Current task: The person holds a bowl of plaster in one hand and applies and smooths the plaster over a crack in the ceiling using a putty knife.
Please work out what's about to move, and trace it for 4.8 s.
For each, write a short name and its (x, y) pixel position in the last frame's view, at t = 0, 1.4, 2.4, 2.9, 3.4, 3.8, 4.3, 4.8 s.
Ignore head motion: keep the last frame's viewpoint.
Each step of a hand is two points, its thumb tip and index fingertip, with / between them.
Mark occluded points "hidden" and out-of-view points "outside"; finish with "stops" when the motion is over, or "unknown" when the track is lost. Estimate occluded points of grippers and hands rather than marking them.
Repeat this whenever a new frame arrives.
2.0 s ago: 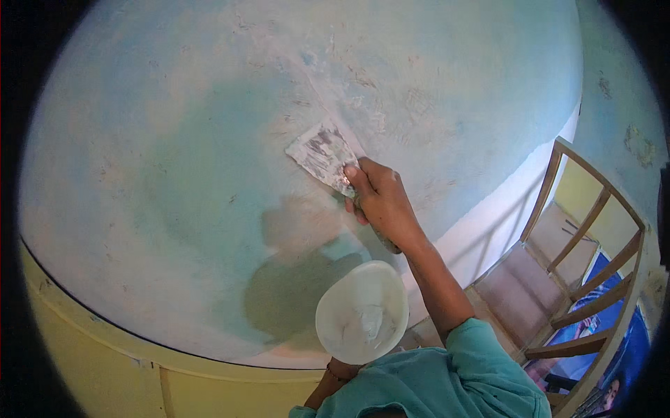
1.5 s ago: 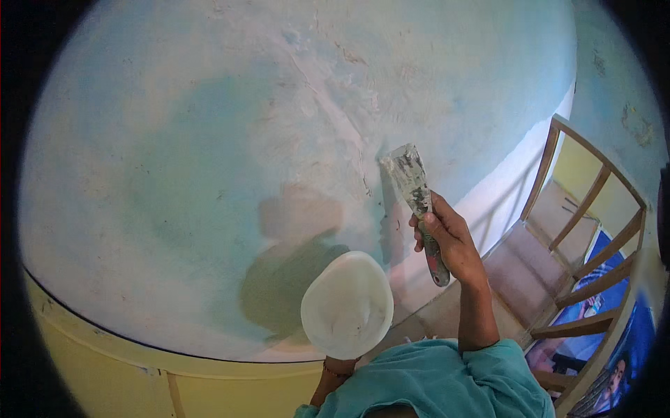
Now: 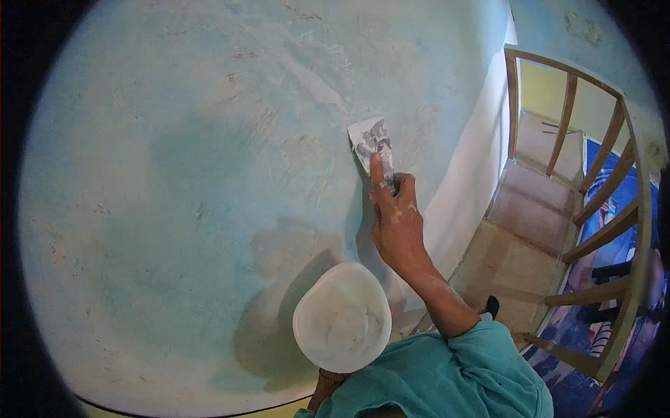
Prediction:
putty knife: (380, 167) (412, 161) (403, 162) (370, 168) (370, 166) (365, 170) (360, 156) (380, 176)
right hand: (379, 201)/(374, 157) (417, 154)/(408, 162) (406, 175)/(404, 157) (363, 197)/(365, 159) (368, 196)/(370, 155) (362, 200)/(365, 160) (362, 190)/(365, 147) (380, 203)/(382, 163)

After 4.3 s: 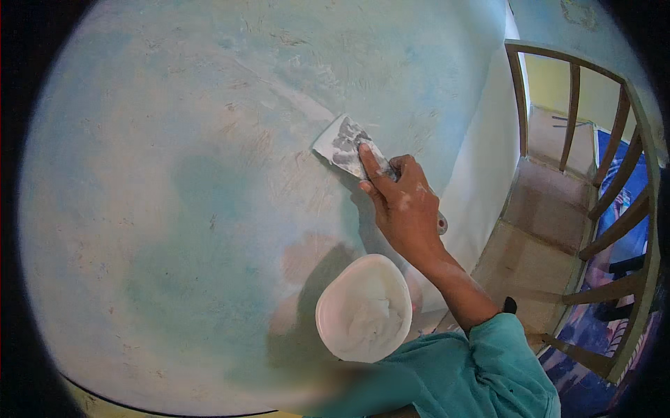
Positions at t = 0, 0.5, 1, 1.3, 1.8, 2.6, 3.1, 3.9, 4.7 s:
putty knife: (361, 160) (382, 176) (384, 185) (376, 155) (376, 174) (367, 165) (370, 163) (373, 167) (378, 159)
white plaster bowl: (363, 308) (367, 305) (367, 303) (368, 303) (362, 302) (352, 304) (359, 296) (372, 295) (370, 294)
left hand: (355, 297)/(381, 279) (339, 300)/(376, 282) (351, 295)/(387, 279) (352, 292)/(384, 276) (346, 292)/(384, 278) (340, 293)/(380, 284) (348, 286)/(384, 271) (339, 281)/(384, 264) (341, 283)/(389, 272)
right hand: (365, 190)/(364, 151) (383, 202)/(382, 165) (389, 209)/(388, 174) (379, 184)/(380, 149) (384, 200)/(382, 163) (374, 194)/(373, 152) (374, 192)/(377, 158) (384, 187)/(382, 158) (385, 182)/(383, 148)

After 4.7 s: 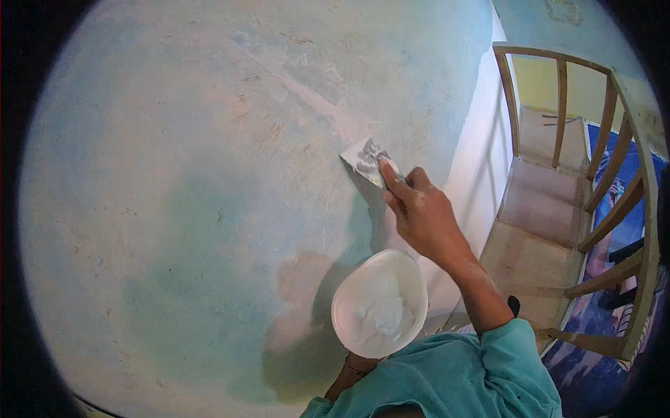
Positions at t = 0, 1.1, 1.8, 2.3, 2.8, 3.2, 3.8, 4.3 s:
putty knife: (381, 172) (389, 183) (444, 152) (407, 192) (437, 195) (425, 159) (392, 139) (387, 142)
white plaster bowl: (379, 303) (376, 309) (376, 313) (379, 297) (405, 301) (422, 284) (468, 244) (468, 233)
left hand: (350, 294)/(396, 280) (345, 296)/(396, 282) (340, 295)/(389, 282) (344, 289)/(398, 275) (381, 254)/(419, 242) (392, 284)/(416, 269) (447, 259)/(456, 241) (447, 253)/(454, 233)
right hand: (389, 193)/(385, 161) (404, 210)/(397, 178) (423, 166)/(418, 151) (419, 194)/(417, 196) (441, 193)/(438, 203) (422, 162)/(435, 148) (392, 148)/(395, 127) (388, 146)/(398, 130)

